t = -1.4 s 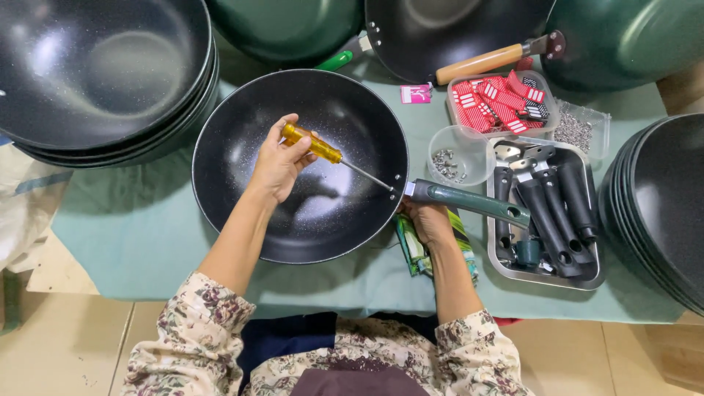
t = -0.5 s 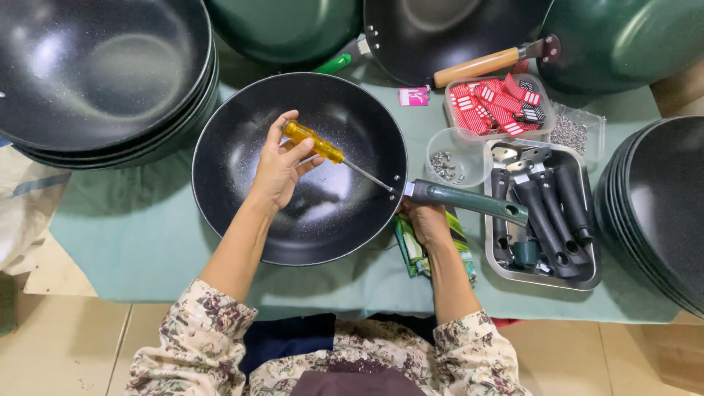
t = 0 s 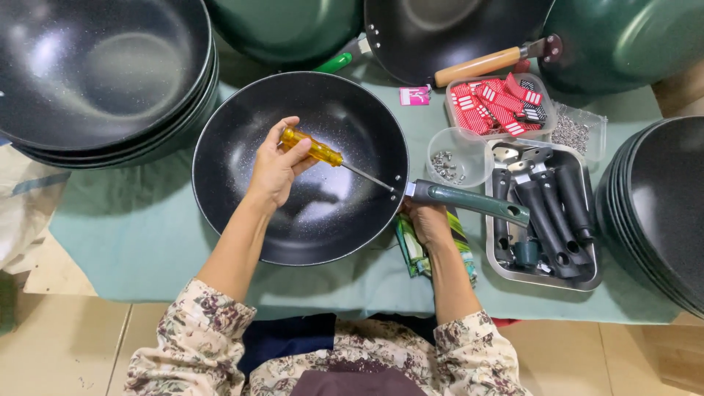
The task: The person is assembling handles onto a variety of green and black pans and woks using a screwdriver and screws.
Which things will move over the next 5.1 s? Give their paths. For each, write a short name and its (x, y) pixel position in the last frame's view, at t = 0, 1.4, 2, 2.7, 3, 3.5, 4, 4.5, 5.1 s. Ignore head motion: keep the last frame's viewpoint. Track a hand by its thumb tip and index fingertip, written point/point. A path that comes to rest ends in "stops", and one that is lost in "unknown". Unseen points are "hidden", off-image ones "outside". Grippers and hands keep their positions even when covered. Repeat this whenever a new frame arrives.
left hand: (307, 138)/(294, 118) (302, 144)/(293, 126) (302, 140)/(296, 127) (291, 151)/(290, 142) (294, 151)/(292, 143) (295, 150)/(293, 142) (298, 147)/(294, 139) (305, 146)/(294, 131) (304, 156)/(297, 131)

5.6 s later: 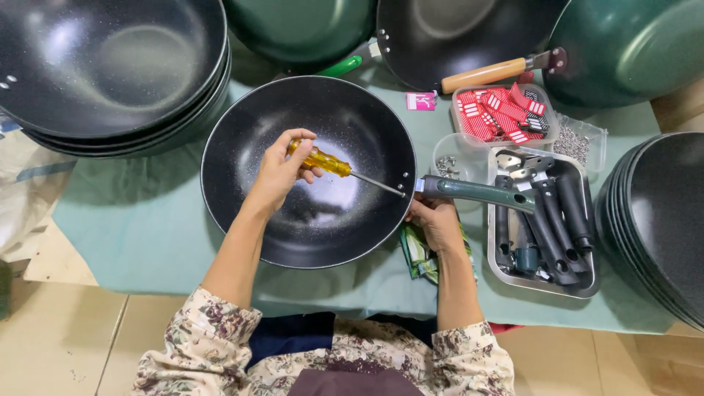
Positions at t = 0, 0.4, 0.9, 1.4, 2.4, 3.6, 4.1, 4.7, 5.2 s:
left hand: (307, 141)/(312, 134) (309, 152)/(308, 129) (311, 141)/(309, 139) (314, 147)/(307, 151) (311, 153)/(309, 149) (312, 157)/(309, 137) (319, 151)/(318, 146) (317, 163)/(317, 147) (315, 152)/(311, 145)

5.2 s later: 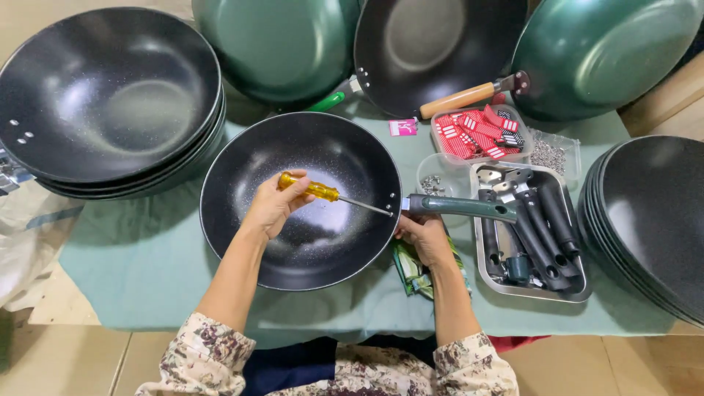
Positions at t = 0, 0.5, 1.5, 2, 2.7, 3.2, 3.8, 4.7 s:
yellow-handled screwdriver: (330, 195) (331, 194) (451, 288) (465, 250) (466, 254) stops
left hand: (307, 178)/(304, 172) (310, 179)/(304, 171) (450, 316)/(462, 306) (433, 264)/(445, 250) (444, 255)/(454, 245) (511, 176)/(514, 176) (503, 169)/(501, 170) (475, 173)/(490, 162)
right hand: (389, 215)/(396, 217) (388, 216)/(394, 218) (459, 300)/(454, 272) (450, 266)/(456, 246) (458, 252)/(456, 235) (546, 162)/(534, 157) (538, 164)/(540, 162) (503, 161)/(496, 166)

